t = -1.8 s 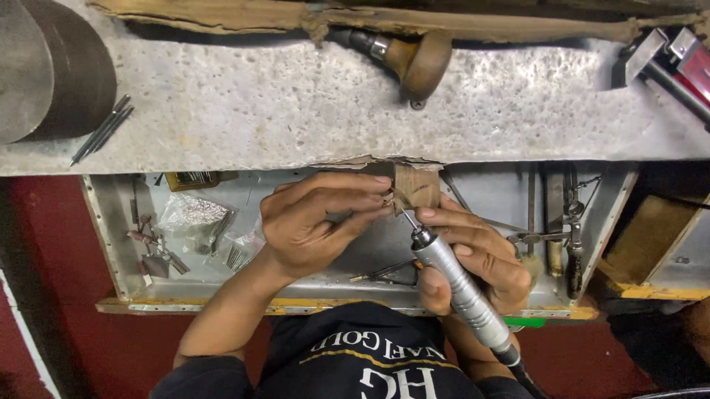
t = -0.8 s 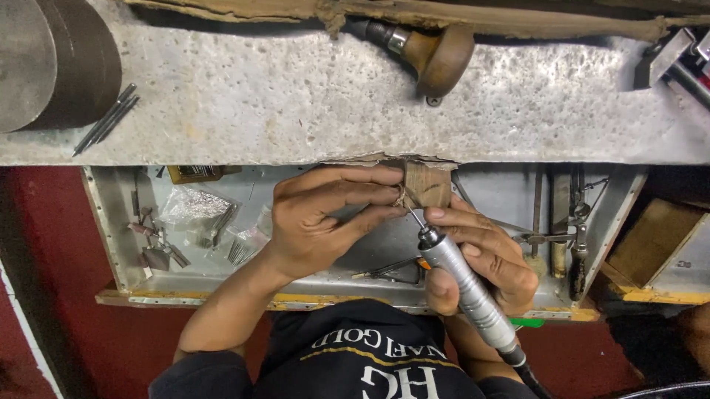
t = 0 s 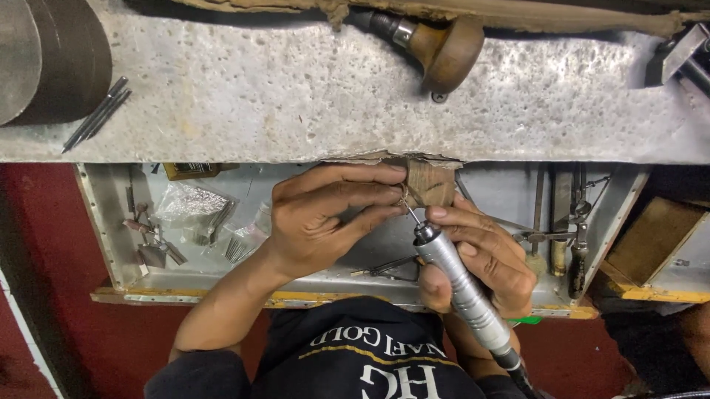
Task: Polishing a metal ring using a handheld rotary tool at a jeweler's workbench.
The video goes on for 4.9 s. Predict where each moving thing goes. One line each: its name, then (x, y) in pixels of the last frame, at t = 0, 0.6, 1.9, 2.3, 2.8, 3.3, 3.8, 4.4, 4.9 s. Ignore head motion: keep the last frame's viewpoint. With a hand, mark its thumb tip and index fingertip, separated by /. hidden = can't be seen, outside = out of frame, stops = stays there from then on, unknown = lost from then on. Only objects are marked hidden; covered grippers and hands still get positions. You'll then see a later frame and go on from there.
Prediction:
right hand: (435, 277)/(453, 249) (432, 283)/(458, 251) (438, 281)/(465, 251) (434, 287)/(469, 259) (435, 282)/(470, 257) (436, 285)/(467, 251) (436, 286)/(471, 253) (433, 284)/(472, 256) (435, 285)/(469, 250)

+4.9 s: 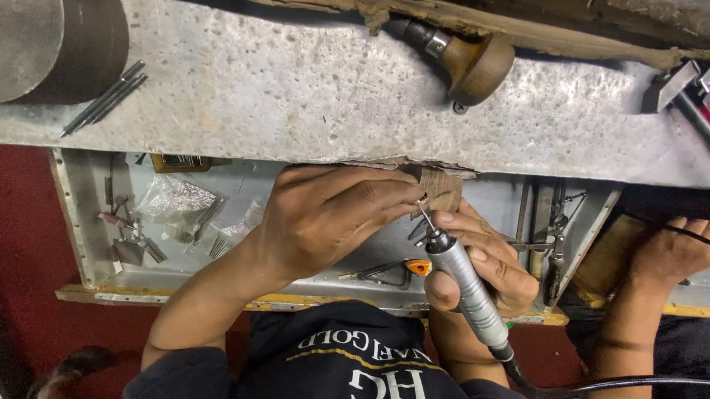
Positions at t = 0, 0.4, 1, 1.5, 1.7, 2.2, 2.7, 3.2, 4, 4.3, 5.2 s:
left hand: (417, 206)/(414, 187) (417, 205)/(416, 188) (406, 202)/(404, 196) (404, 202)/(403, 195) (405, 202)/(404, 195) (406, 205)/(403, 198) (407, 203)/(405, 200) (409, 203)/(409, 198) (408, 199)/(411, 197) (407, 203)/(412, 199) (406, 203)/(402, 198)
right hand: (443, 288)/(478, 254) (444, 290)/(479, 256) (445, 276)/(469, 256) (447, 270)/(459, 254) (445, 282)/(467, 256) (437, 287)/(468, 254) (449, 269)/(460, 254) (439, 282)/(468, 256) (437, 288)/(463, 255) (437, 291)/(463, 255) (431, 290)/(462, 256)

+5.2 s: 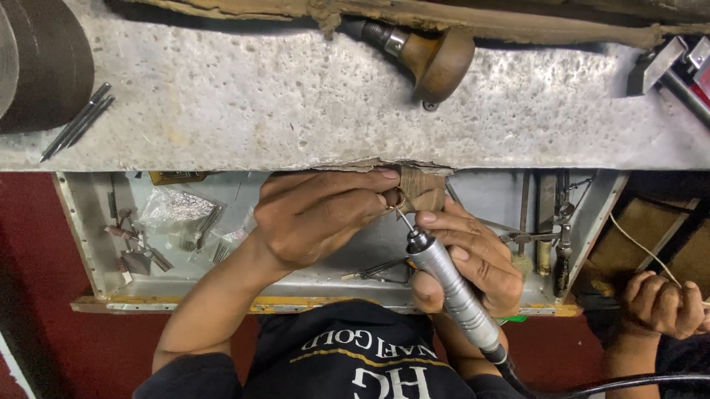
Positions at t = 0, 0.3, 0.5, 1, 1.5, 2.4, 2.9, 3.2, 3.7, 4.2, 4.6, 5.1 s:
right hand: (424, 289)/(451, 253) (422, 290)/(456, 252) (435, 287)/(467, 250) (425, 287)/(447, 255) (427, 286)/(449, 253) (434, 286)/(461, 254) (445, 272)/(443, 263) (440, 274)/(442, 259) (431, 283)/(447, 258) (431, 286)/(452, 256) (428, 289)/(451, 255) (432, 288)/(459, 252)

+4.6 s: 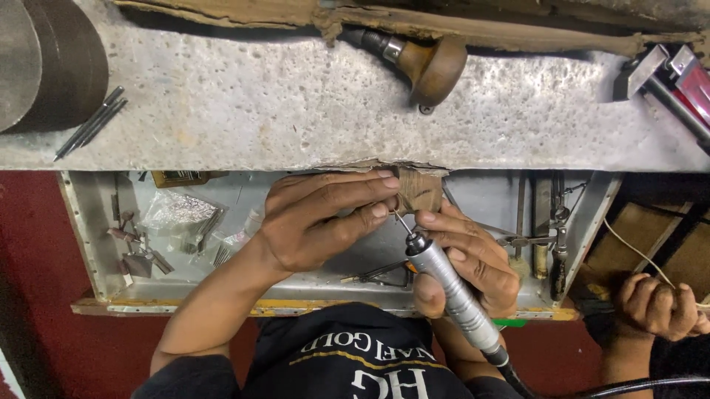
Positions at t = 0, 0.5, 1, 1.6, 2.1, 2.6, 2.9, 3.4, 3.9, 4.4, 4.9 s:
right hand: (425, 287)/(447, 253) (429, 286)/(454, 250) (422, 283)/(440, 254) (422, 287)/(435, 257) (422, 287)/(437, 255) (426, 286)/(440, 255) (426, 287)/(440, 257) (432, 281)/(443, 252) (430, 293)/(440, 255) (434, 284)/(443, 252) (443, 297)/(457, 257)

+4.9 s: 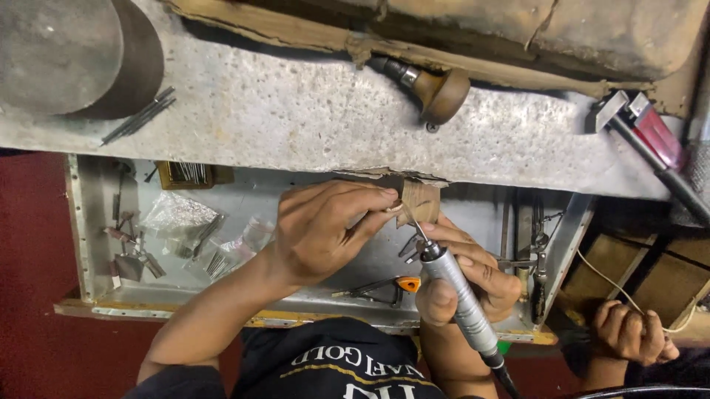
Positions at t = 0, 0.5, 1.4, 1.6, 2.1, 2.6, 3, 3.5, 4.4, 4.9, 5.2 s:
left hand: (392, 209)/(390, 199) (399, 209)/(390, 201) (393, 212)/(393, 215) (392, 216)/(396, 216) (391, 214)/(392, 218) (391, 213)/(394, 214) (395, 210)/(395, 213) (394, 207)/(386, 209) (390, 212)/(386, 183) stops
right hand: (438, 298)/(452, 262) (448, 290)/(462, 263) (428, 291)/(444, 264) (426, 290)/(439, 264) (424, 291)/(436, 264) (429, 289)/(439, 260) (431, 285)/(439, 260) (440, 290)/(452, 261) (428, 285)/(442, 260) (415, 280)/(437, 258) (420, 275)/(441, 255)

